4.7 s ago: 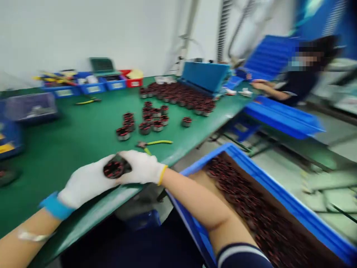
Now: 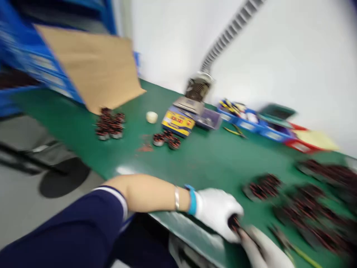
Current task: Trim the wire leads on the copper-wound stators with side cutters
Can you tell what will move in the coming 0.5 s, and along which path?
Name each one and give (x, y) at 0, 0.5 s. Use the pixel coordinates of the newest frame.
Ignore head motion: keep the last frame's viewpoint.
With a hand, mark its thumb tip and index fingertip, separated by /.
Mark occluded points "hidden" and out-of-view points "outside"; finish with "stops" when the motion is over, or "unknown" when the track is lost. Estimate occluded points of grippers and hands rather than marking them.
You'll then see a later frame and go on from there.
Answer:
left hand: (244, 248)/(231, 226) (233, 229)/(233, 224)
right hand: (229, 222)/(228, 219) (245, 234)/(244, 246)

